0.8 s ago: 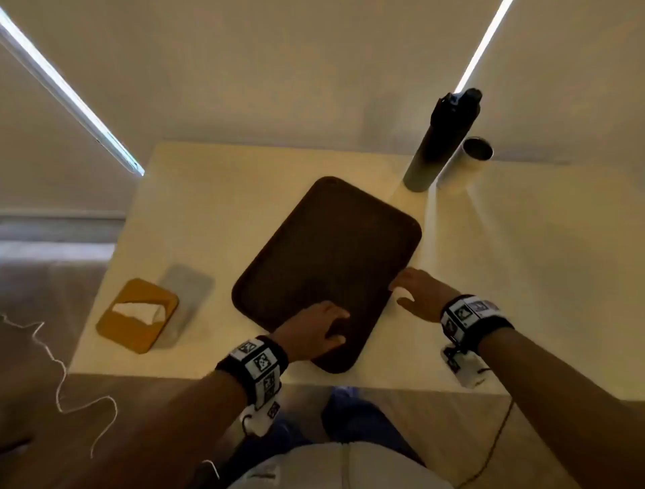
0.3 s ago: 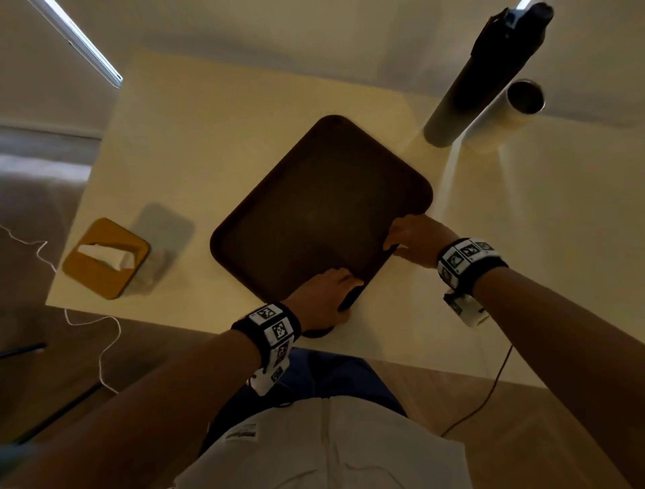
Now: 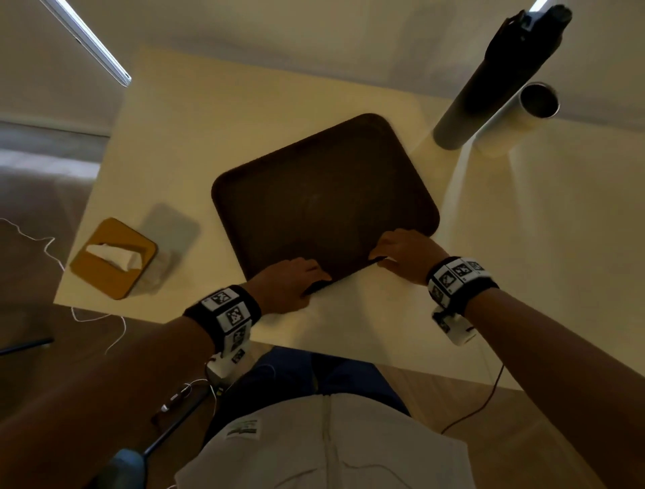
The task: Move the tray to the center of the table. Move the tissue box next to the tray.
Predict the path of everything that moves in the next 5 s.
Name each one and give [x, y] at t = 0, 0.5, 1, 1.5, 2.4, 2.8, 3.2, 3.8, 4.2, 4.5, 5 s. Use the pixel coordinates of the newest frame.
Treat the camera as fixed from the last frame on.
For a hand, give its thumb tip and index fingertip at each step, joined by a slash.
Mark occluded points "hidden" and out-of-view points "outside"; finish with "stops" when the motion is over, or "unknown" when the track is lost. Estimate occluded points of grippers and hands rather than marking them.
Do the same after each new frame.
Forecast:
dark brown tray: [324, 207] [318, 170] [319, 172] [316, 148] [317, 152] [316, 151] [321, 151] stops
tissue box with orange-brown lid: [114, 258] [114, 258] [114, 258] [114, 258] [114, 258] [114, 258] [114, 258] [108, 259] [107, 222] [128, 143] [150, 70]
left hand: [310, 291]/[329, 269] [251, 227]/[265, 214] [239, 226]/[213, 189] [241, 201]/[216, 164] [240, 201]/[214, 166] [238, 195]/[211, 160] [150, 228]/[128, 195] [108, 297]/[103, 232] [106, 260]/[111, 196] [126, 185]/[128, 126] [147, 112]/[150, 59]
right hand: [380, 262]/[370, 255] [330, 245]/[331, 235] [367, 248]/[409, 225] [365, 219]/[401, 193] [364, 222]/[403, 194] [363, 219]/[404, 191] [252, 240]/[259, 203] [138, 280]/[141, 228] [134, 250]/[143, 197] [154, 176]/[163, 128] [172, 98]/[185, 58]

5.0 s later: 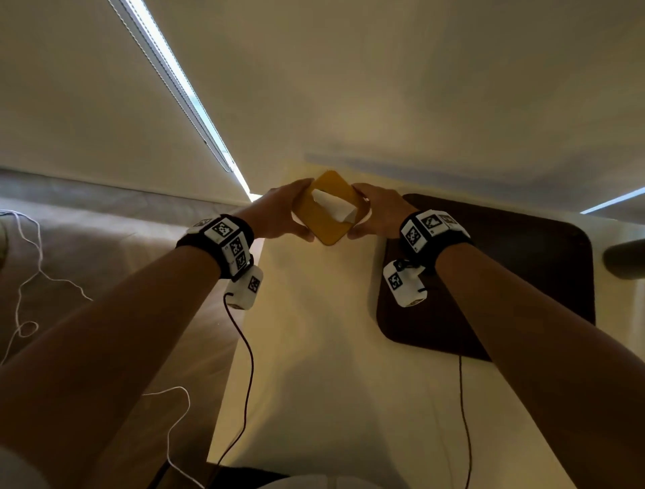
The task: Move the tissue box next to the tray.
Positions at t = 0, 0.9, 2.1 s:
left hand: [311, 242]/[310, 183] [309, 232]/[309, 187] [304, 229]/[302, 192]
right hand: [348, 236]/[353, 186] [318, 240]/[361, 198] [338, 233]/[361, 183]

